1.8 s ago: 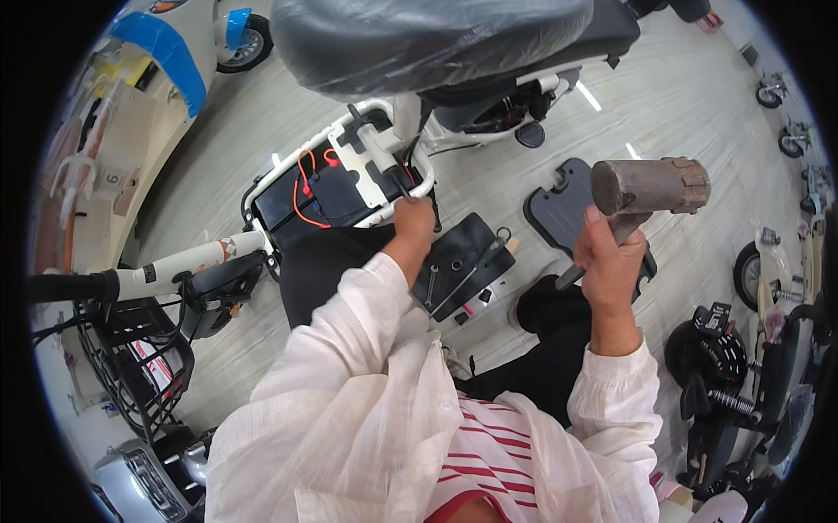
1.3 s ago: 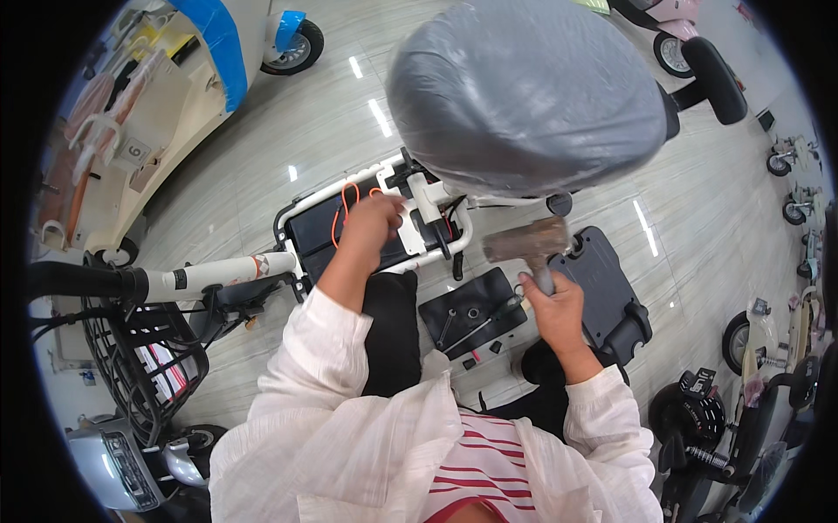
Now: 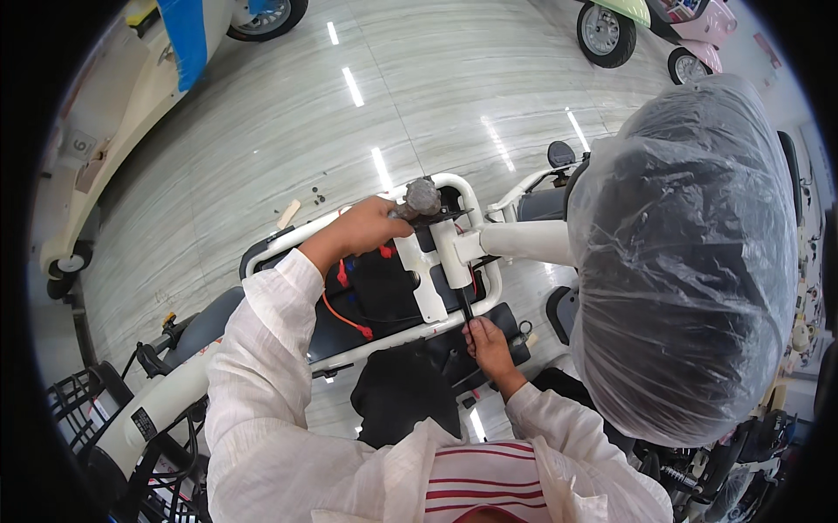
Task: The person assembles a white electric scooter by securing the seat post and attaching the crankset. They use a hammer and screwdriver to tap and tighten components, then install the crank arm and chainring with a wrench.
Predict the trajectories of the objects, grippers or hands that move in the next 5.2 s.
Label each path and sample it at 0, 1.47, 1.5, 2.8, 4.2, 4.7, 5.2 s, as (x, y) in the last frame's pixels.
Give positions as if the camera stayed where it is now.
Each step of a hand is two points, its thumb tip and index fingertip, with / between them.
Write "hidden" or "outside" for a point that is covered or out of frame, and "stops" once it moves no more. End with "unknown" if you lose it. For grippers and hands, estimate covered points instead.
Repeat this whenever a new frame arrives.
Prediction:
rusty metal hammer: (412, 204) (425, 198) (426, 197) (433, 195) (289, 248) (516, 339) (521, 382)
black crank axle rod: (458, 277) (456, 274) (456, 275) (453, 276) (453, 255) stops
left hand: (407, 231)/(398, 235) (415, 225)/(406, 224) (417, 225)/(407, 225) (425, 226)/(413, 230) (340, 230)/(336, 252) (513, 376)/(513, 348) (376, 228)/(380, 225)
right hand: (473, 321)/(465, 333) (473, 319)/(467, 331) (473, 320)/(467, 331) (470, 320)/(464, 334) (468, 333)/(474, 336) (489, 375)/(497, 362) (507, 381)/(501, 392)

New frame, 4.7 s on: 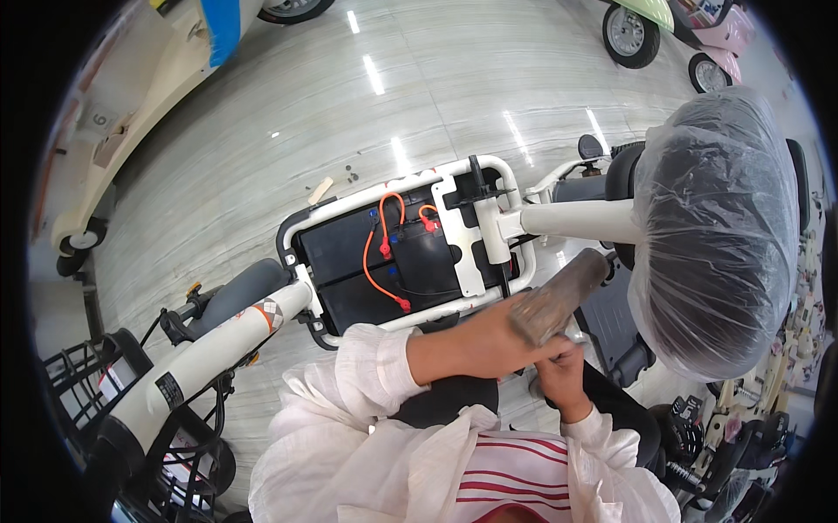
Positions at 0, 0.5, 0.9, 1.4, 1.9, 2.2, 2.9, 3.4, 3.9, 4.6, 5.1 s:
rusty metal hammer: (557, 311) (541, 368) (538, 371) (539, 370) (538, 370) (533, 371) (519, 373) (535, 361) stops
left hand: (559, 342)/(557, 317) (419, 204)/(423, 202) (395, 212)/(401, 216) (428, 202)/(430, 218) (443, 197)/(436, 220) (441, 206)/(425, 220) (404, 206)/(403, 204) (402, 176)/(400, 164) (545, 346)/(544, 329) (537, 221)/(527, 224) (447, 190)/(436, 174)
right hand: (525, 349)/(532, 337) (528, 365)/(522, 376) (525, 373)/(519, 384) (525, 374)/(518, 383) (521, 375)/(516, 384) (512, 379)/(509, 384) (503, 370)/(498, 374) (513, 343)/(510, 346) (518, 330)/(505, 328) (513, 347)/(505, 350) (502, 301)/(505, 297)

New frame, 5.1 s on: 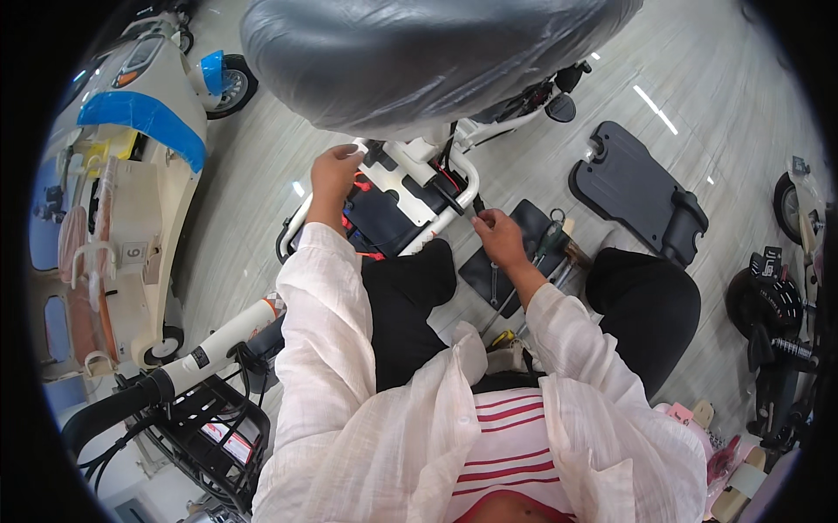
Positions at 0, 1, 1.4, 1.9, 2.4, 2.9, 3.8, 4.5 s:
black crank axle rod: (427, 180) (440, 189) (443, 190) (449, 200) (469, 211) (488, 252) (517, 317) (521, 311)
black toothed chainring: hidden hidden hidden hidden hidden (334, 125) (419, 185) (447, 188)
left hand: (361, 155)/(354, 149) (374, 150)/(364, 130) (380, 143)/(367, 126) (376, 142)/(363, 126) (370, 137)/(357, 123) (322, 128)/(336, 134) (393, 194)/(407, 195) (419, 201)/(422, 199)
right hand: (475, 220)/(483, 216) (445, 215)/(460, 223) (453, 216)/(459, 220) (466, 233)/(468, 239) (501, 253)/(503, 259) (527, 298)/(525, 306) (552, 346)/(544, 343) (547, 343)/(539, 341)

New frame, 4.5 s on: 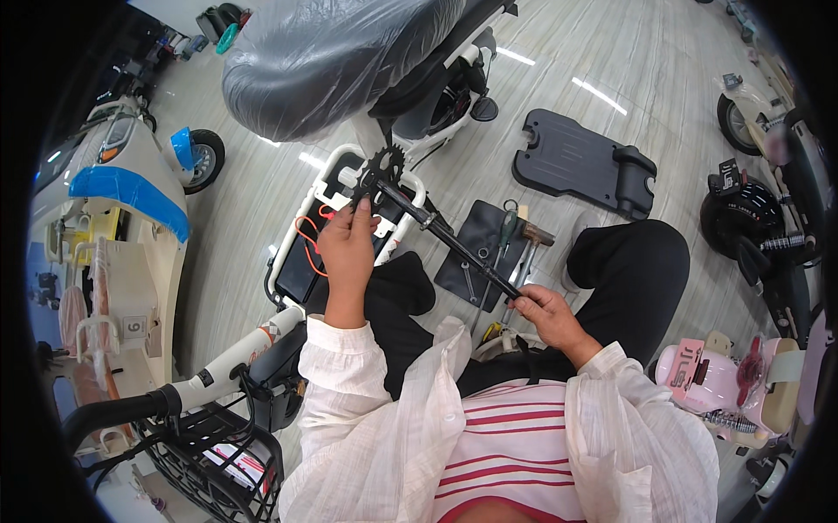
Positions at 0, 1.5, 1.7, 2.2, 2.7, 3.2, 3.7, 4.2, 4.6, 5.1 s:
black crank axle rod: (449, 242) (463, 231) (462, 232) (461, 239) (472, 249) (477, 227) (475, 202) (490, 192) (483, 178) (475, 227)
black toothed chainring: (378, 178) (437, 200) (437, 203) (435, 207) (429, 213) (418, 204) (410, 208) (422, 195) (413, 183) (400, 215)
left hand: (365, 201)/(370, 202) (423, 224)/(420, 215) (425, 226)/(423, 215) (419, 223)/(413, 222) (414, 219)/(410, 226) (403, 212)/(405, 223) (396, 209)/(395, 214) (410, 196)/(407, 198) (396, 185)/(400, 190) (390, 220)/(385, 224)
right hand: (517, 303)/(510, 306) (521, 293)/(512, 303) (520, 295)/(512, 305) (519, 296)/(510, 308) (553, 274)/(508, 305) (571, 262)/(532, 273) (568, 261)/(535, 274) (583, 257)/(551, 267) (520, 256)/(515, 276) (510, 291)/(514, 306)

